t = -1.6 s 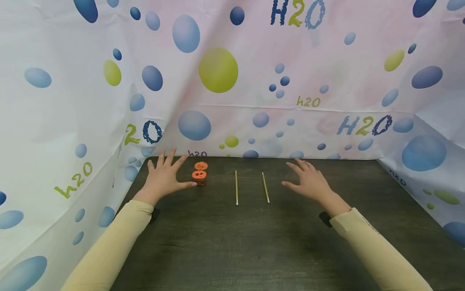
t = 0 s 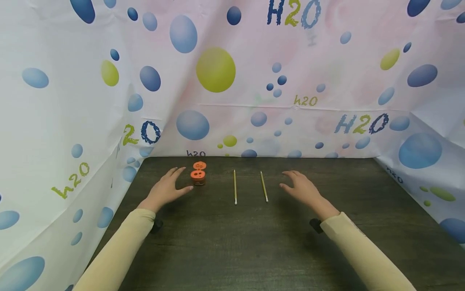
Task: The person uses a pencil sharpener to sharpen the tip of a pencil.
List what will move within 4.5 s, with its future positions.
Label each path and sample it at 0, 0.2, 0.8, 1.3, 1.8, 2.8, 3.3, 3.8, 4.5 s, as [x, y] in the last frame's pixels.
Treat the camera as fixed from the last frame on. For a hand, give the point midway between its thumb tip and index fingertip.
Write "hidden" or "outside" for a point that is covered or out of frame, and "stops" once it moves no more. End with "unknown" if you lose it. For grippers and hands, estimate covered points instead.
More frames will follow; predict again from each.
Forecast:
right hand: [282, 179] [280, 180] [276, 181] [272, 181] [268, 179] [265, 181] [263, 185] [262, 188] [262, 184]

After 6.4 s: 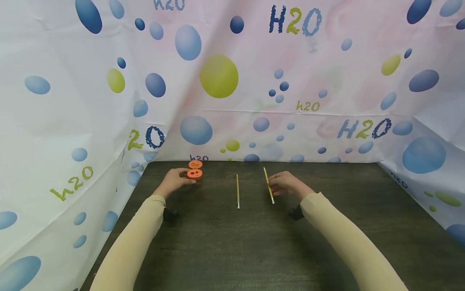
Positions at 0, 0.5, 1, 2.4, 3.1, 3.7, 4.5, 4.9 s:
orange pencil sharpener: [195, 175] [192, 173] [192, 173] [199, 177] [203, 183] [210, 191] [221, 198] [223, 198]
yellow pencil: [269, 186] [271, 185] [273, 184] [276, 188] [275, 193] [273, 195] stops
left hand: [192, 177] [189, 176] [190, 176] [196, 179] [200, 186] [207, 193] [218, 199] [219, 197]
right hand: [268, 183] [270, 182] [273, 181] [275, 184] [273, 190] [270, 193] stops

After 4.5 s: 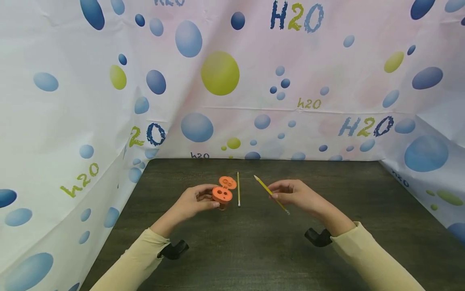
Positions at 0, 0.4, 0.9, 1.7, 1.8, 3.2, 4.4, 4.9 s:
orange pencil sharpener: [222, 196] [224, 195] [227, 196] [232, 196] [233, 196] [233, 201] [237, 203] [236, 208]
yellow pencil: [272, 194] [271, 194] [269, 194] [267, 196] [265, 196] [259, 197] [260, 198] [261, 205]
left hand: [219, 196] [220, 195] [222, 194] [229, 193] [230, 193] [232, 196] [235, 198] [236, 201]
right hand: [269, 193] [269, 194] [267, 195] [264, 195] [263, 196] [259, 198] [252, 200] [252, 207]

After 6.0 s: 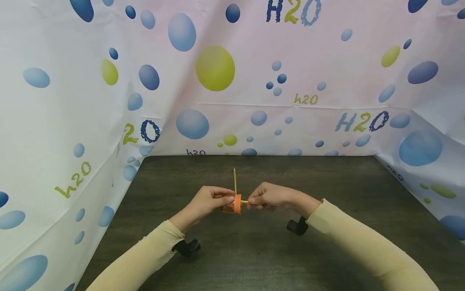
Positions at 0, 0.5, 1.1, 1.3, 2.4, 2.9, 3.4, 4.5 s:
yellow pencil: [259, 203] [256, 194] [257, 203] [257, 201] [260, 198] stops
right hand: [248, 206] [251, 197] [249, 207] [249, 205] [253, 200] stops

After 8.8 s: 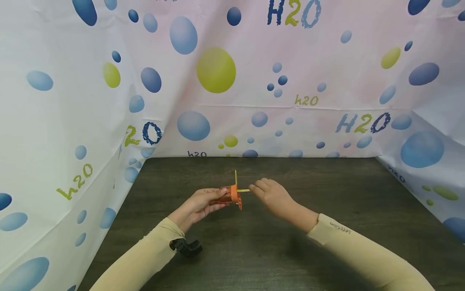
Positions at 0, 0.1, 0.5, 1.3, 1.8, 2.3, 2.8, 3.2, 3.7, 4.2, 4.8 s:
yellow pencil: [256, 189] [256, 190] [256, 199] [254, 192] [255, 196] [255, 192] [255, 194] [256, 195] [255, 187] [257, 186] [257, 194]
right hand: [255, 191] [254, 193] [250, 201] [252, 195] [248, 198] [252, 194] [249, 196] [249, 197] [250, 189] [253, 189] [248, 192]

